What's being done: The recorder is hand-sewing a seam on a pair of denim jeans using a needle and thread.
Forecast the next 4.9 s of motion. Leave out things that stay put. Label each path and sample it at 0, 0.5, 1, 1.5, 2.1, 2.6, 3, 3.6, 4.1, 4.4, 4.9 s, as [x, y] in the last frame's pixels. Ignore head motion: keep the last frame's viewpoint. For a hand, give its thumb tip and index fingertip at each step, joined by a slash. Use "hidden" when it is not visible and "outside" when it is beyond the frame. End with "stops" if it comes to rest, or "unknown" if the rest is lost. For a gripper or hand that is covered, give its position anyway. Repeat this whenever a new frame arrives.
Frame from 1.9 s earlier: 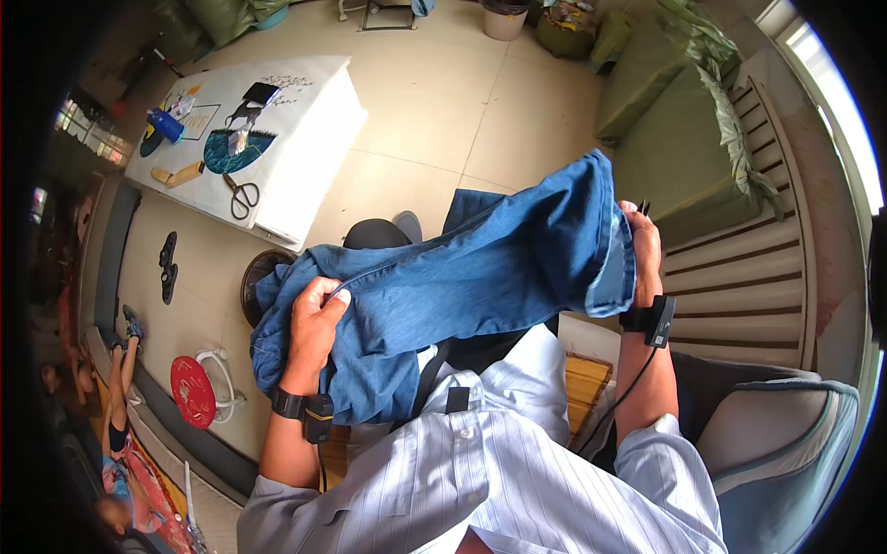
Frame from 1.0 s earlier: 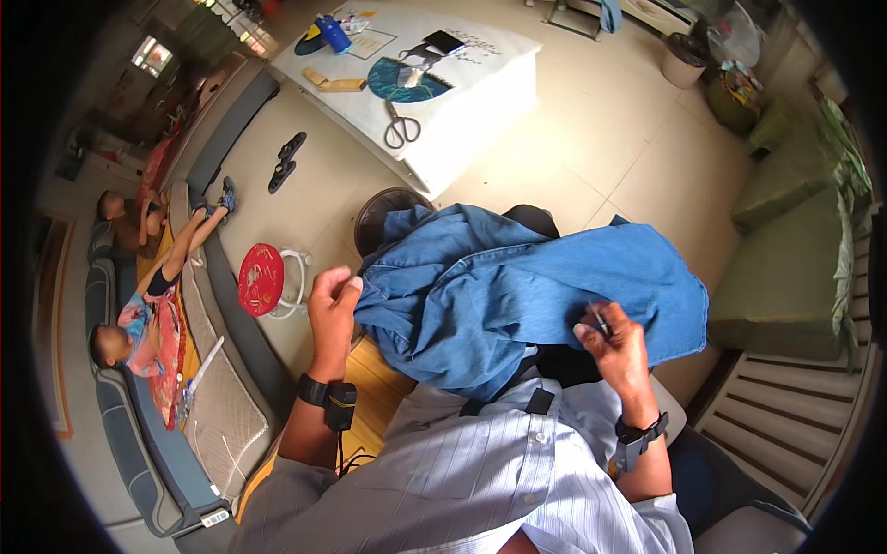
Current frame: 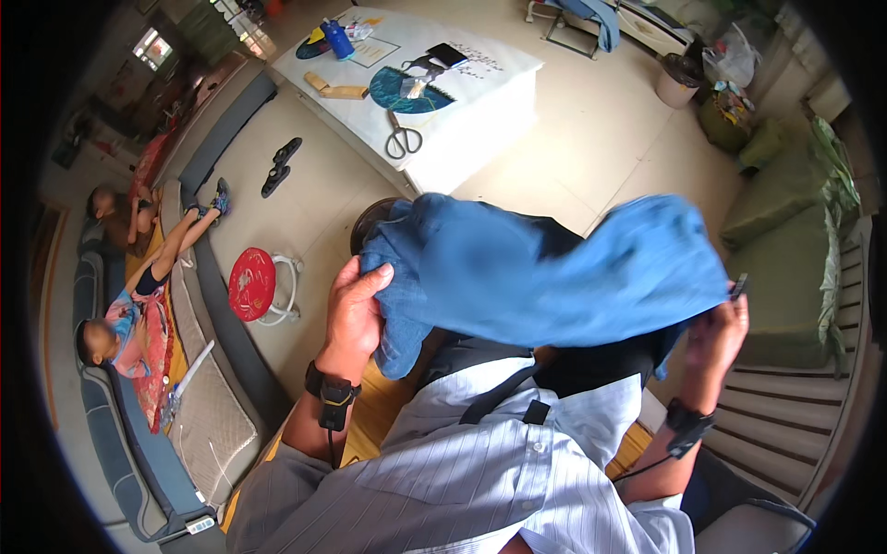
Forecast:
blue denim jeans: [520, 277] [540, 277] [530, 280] [550, 283] [550, 287] [542, 291] [540, 293] [550, 290] [545, 285] stops
small thread snips: [737, 288] [773, 313] [761, 324] [743, 322] [712, 317] [669, 317] [665, 315] [655, 317] [588, 333] [550, 347] [577, 351]
left hand: [385, 269]/[390, 249] [420, 286]/[415, 272] [444, 333]/[446, 322] [464, 339]/[471, 308] [445, 403]/[450, 380] [448, 361]/[458, 340] [438, 401]/[452, 375] [449, 418]/[465, 389] [462, 423]/[476, 407] [463, 423]/[478, 405] [433, 343]/[466, 333]
right hand: [720, 287]/[718, 287] [762, 303]/[760, 309] [754, 313]/[751, 317] [762, 346]/[761, 348] [687, 332]/[695, 322] [643, 332]/[652, 316] [640, 330]/[648, 315] [627, 329]/[636, 316] [560, 351]/[568, 336] [530, 375]/[537, 349] [559, 371]/[559, 351]

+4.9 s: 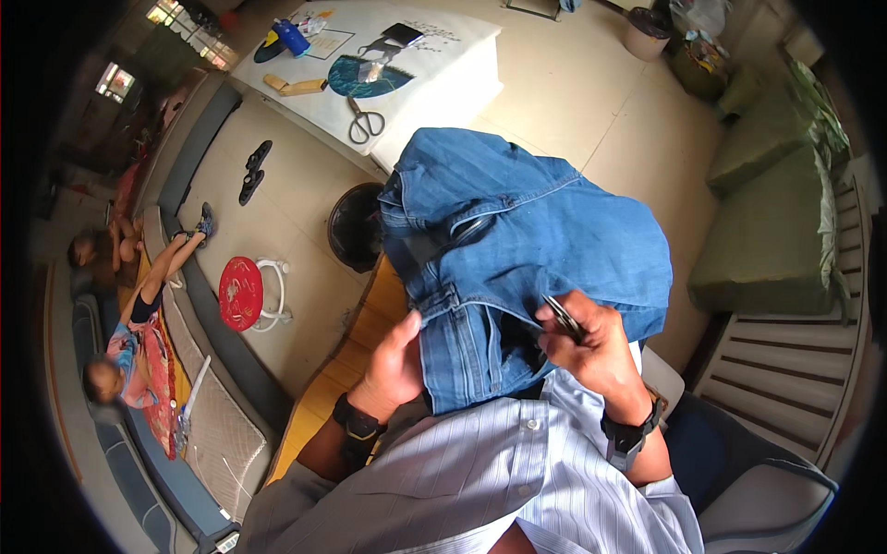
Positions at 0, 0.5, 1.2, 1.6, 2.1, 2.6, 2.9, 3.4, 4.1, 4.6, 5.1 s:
blue denim jeans: [520, 252] [517, 250] [523, 248] [529, 248] [537, 241] stops
small thread snips: [564, 319] [569, 339] [566, 327] [538, 323] [534, 324] [538, 324] stops
left hand: [412, 325]/[447, 312] [411, 306]/[428, 274] [449, 307]/[459, 266] [467, 305]/[477, 268] [495, 311]/[502, 284] [494, 314]/[502, 279] [493, 315]/[502, 282] [492, 311]/[500, 279] stops
right hand: [547, 342]/[545, 321] [549, 359]/[550, 343] [541, 338]/[544, 326] [532, 342]/[531, 318] [528, 348]/[542, 328] [535, 347]/[547, 327] [537, 345]/[550, 328] [537, 344]/[550, 327] [537, 340]/[549, 330] stops

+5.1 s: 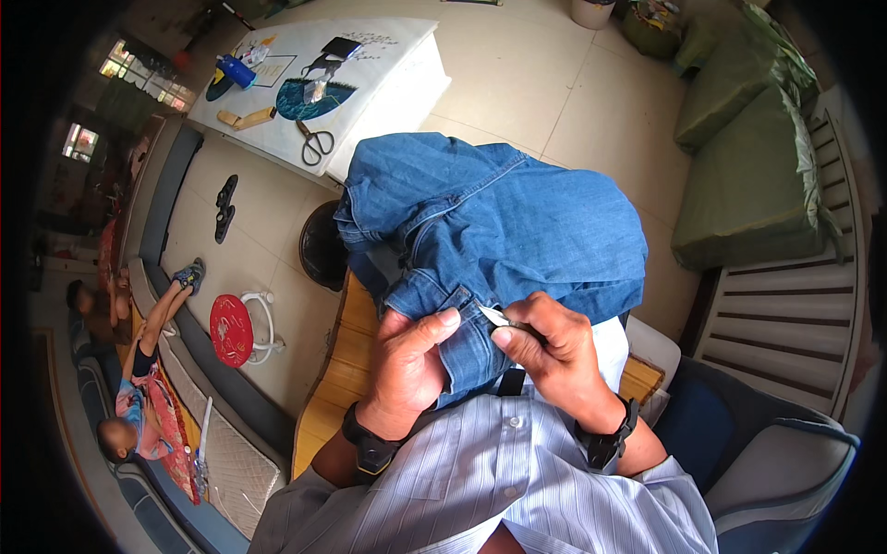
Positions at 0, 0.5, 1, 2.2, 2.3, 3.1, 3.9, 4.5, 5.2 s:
blue denim jeans: [485, 238] [482, 239] [474, 238] [472, 234] [473, 234] [475, 236] [470, 237] [462, 241] [459, 240]
small thread snips: [502, 320] [505, 329] [498, 320] [495, 314] [495, 314] [495, 313] [519, 316] [544, 270] [501, 294]
left hand: [451, 316]/[450, 278] [448, 303]/[446, 278] [447, 291]/[449, 274] [448, 292]/[452, 276] [449, 292]/[452, 275] [448, 295]/[455, 277] [438, 292]/[448, 272] [411, 311]/[433, 277] [442, 337]/[432, 298]
right hand: [498, 336]/[507, 327] [513, 334]/[509, 335] [507, 338]/[509, 312] [501, 334]/[508, 310] [501, 334]/[507, 311] [498, 328]/[507, 312] [514, 335]/[518, 315] [561, 280]/[542, 271] [494, 317]/[502, 304]

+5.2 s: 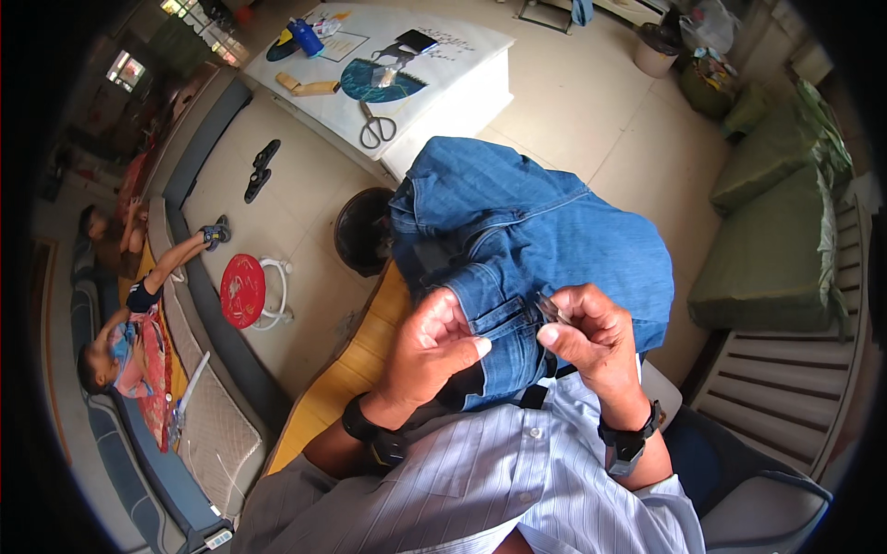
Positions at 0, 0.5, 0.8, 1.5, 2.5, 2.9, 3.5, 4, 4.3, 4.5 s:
small thread snips: [553, 312] [528, 312] [529, 319] [541, 288] [558, 287] [550, 356] [600, 309] [602, 323] [587, 325] [583, 327]
left hand: [488, 342]/[486, 303] [492, 338]/[486, 302] [494, 337]/[487, 306] [493, 332]/[494, 293] [495, 338]/[491, 298] [486, 299]/[489, 297] [503, 316]/[509, 311] [574, 387]/[581, 366] [564, 393]/[559, 379] [540, 356]/[546, 353]
right hand: [544, 331]/[552, 321] [521, 326]/[515, 298] [517, 332]/[517, 309] [520, 322]/[524, 295] [532, 322]/[537, 294] [517, 378]/[513, 365] [568, 319]/[568, 313] [570, 334]/[584, 310] [567, 338]/[575, 316] [562, 342]/[571, 317]

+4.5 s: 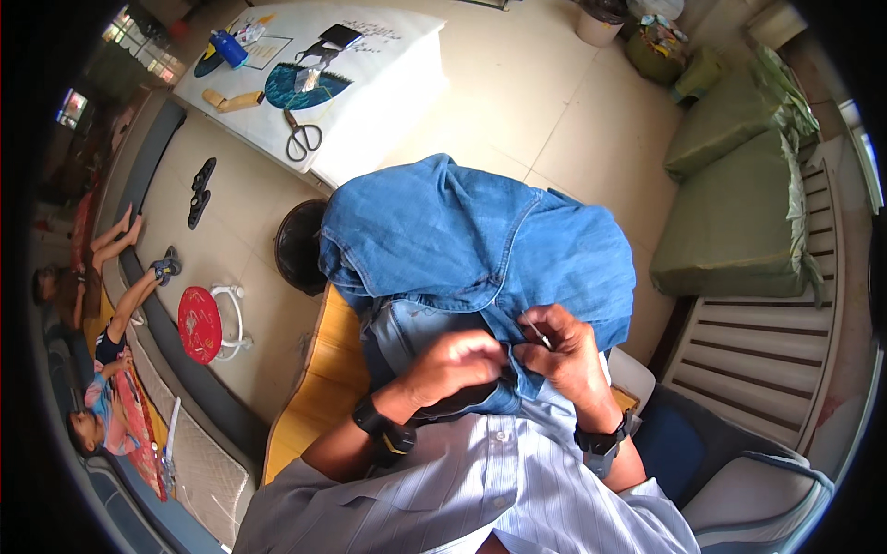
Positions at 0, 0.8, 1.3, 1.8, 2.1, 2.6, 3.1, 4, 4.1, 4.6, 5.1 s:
blue denim jeans: [478, 267] [458, 280] [461, 273] [470, 270] [474, 269] [481, 264] [504, 274] [499, 276] stops
small thread snips: [538, 335] [528, 356] [571, 324] [582, 318] [605, 292] [629, 276] [662, 295] stops
left hand: [495, 370]/[502, 366] [360, 354]/[343, 286] [350, 331]/[372, 334] [416, 320]/[425, 321] [476, 347]/[481, 330] [583, 382]/[602, 349] [400, 286]/[386, 261] [459, 338]/[460, 315] [460, 334]/[462, 323] [359, 291]/[357, 294] [311, 277]/[309, 274]
right hand: [517, 354]/[523, 326] [503, 373]/[507, 351] [547, 350]/[552, 333] [559, 344]/[560, 326] [585, 314]/[583, 295] [621, 286]/[610, 283] [656, 299]/[646, 294] [652, 297]/[639, 292] stops

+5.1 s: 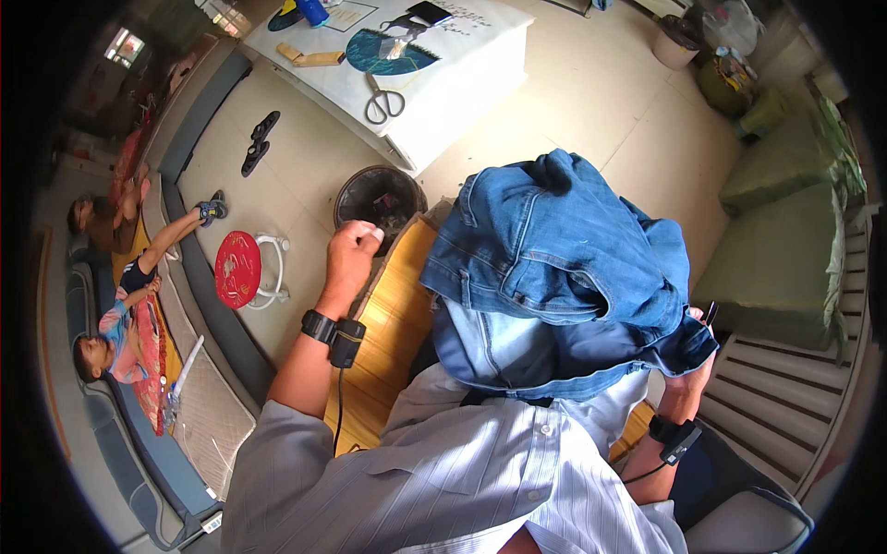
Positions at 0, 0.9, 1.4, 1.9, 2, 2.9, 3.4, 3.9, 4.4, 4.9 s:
blue denim jeans: [557, 277] [565, 256] [565, 256] [565, 256] [565, 256] [565, 256] [565, 256] [565, 256] [565, 256] [565, 271]
small thread snips: [710, 314] [683, 300] [559, 257] [481, 248] [478, 238] [383, 122] [376, 107] [376, 91] [365, 109] [402, 93]
left hand: [376, 237]/[375, 234] [462, 267]/[459, 269] [455, 298]/[453, 287] [500, 307]/[506, 282] [496, 294]/[504, 274] [389, 134]/[392, 141] [378, 121]/[380, 130] [380, 104]/[384, 110] [372, 115]/[371, 130] [511, 311]/[525, 267]
right hand: [702, 317]/[694, 311] [677, 313]/[652, 303] [555, 273]/[532, 284] [483, 270]/[468, 260] [478, 270]/[469, 251] [619, 351]/[614, 344] [614, 352]/[606, 331] [607, 338]/[596, 325] [596, 337]/[593, 331] [545, 340]/[554, 327]

